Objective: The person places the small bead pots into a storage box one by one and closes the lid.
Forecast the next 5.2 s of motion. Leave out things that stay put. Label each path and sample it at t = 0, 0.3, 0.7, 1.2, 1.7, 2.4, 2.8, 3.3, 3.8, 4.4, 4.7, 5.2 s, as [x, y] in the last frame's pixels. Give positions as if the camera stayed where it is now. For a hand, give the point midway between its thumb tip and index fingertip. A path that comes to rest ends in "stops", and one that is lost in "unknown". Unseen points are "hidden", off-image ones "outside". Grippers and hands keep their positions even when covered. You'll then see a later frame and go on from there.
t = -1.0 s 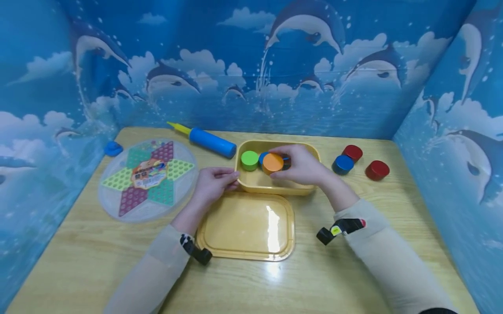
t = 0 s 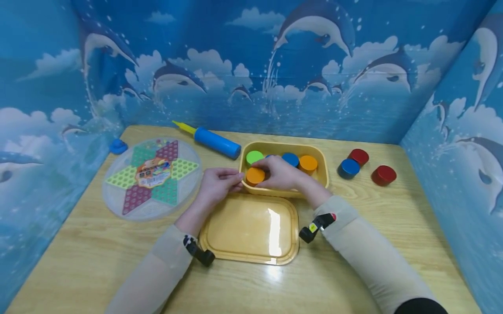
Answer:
red-lidded bead pot: [384, 175] [384, 175] [384, 175] [384, 175] [384, 175] [384, 175] [386, 175] [381, 162] [356, 156] [309, 163] [291, 169] [277, 178]
right hand: [251, 176] [249, 176] [253, 175] [290, 165] [348, 160] [386, 167] [383, 171] [376, 158] [350, 154] [304, 164] [287, 170] [273, 178]

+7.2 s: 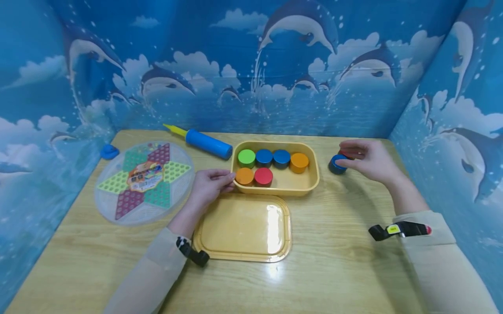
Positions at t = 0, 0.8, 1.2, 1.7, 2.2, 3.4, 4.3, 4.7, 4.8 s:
blue-lidded bead pot: [338, 164] [340, 164] [338, 164] [343, 149] [321, 150] [284, 175] stops
right hand: [338, 152] [341, 164] [339, 162] [344, 146] [319, 147] [282, 175] [290, 170] [316, 152] [327, 147]

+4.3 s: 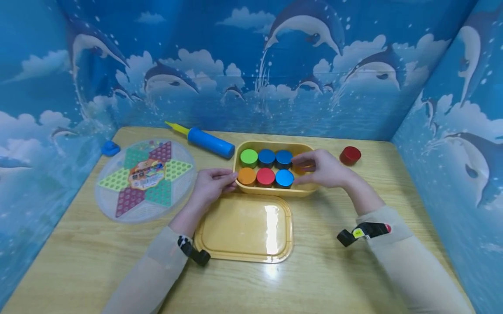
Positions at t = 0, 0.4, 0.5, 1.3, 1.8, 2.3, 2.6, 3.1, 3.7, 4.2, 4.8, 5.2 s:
red-lidded bead pot: [350, 155] [350, 155] [350, 155] [351, 155] [350, 151] [339, 143] [326, 147] [309, 167] [304, 176] stops
right hand: [293, 171] [320, 153] [331, 148] [352, 153] [349, 149] [336, 141] [324, 146] [307, 168] [302, 178] stops

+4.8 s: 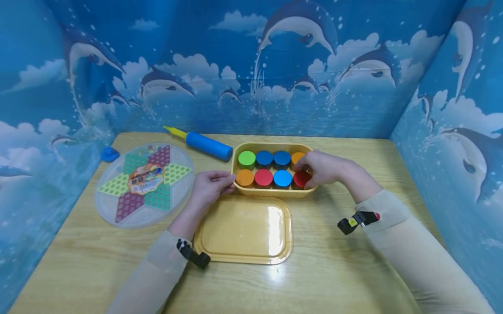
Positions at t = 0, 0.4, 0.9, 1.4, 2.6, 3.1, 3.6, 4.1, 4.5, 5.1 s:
yellow storage box lid: [243, 229] [243, 229] [243, 229] [243, 229] [243, 229] [240, 232] [244, 210] [260, 186] [263, 180] [269, 166]
left hand: [232, 175] [232, 175] [218, 168] [196, 186] [197, 215] [190, 216] [189, 194] [203, 172] [210, 164] [210, 159]
right hand: [299, 179] [297, 179] [312, 162] [330, 186] [291, 221] [293, 226] [300, 207] [314, 181] [314, 174] [328, 154]

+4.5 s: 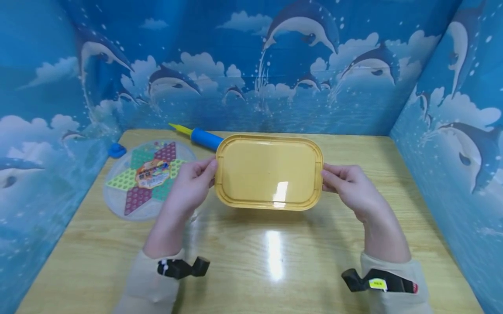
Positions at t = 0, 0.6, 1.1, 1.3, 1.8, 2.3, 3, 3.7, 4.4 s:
yellow storage box lid: [269, 173] [274, 159] [277, 155] [279, 151] [281, 153] [276, 159] [280, 156] [279, 161] [278, 162]
left hand: [218, 158] [218, 152] [216, 159] [215, 159] [229, 153] [238, 165] [244, 161] [247, 166] [249, 164]
right hand: [317, 167] [330, 149] [331, 148] [330, 143] [327, 151] [314, 166] [313, 163] [310, 169] [308, 167]

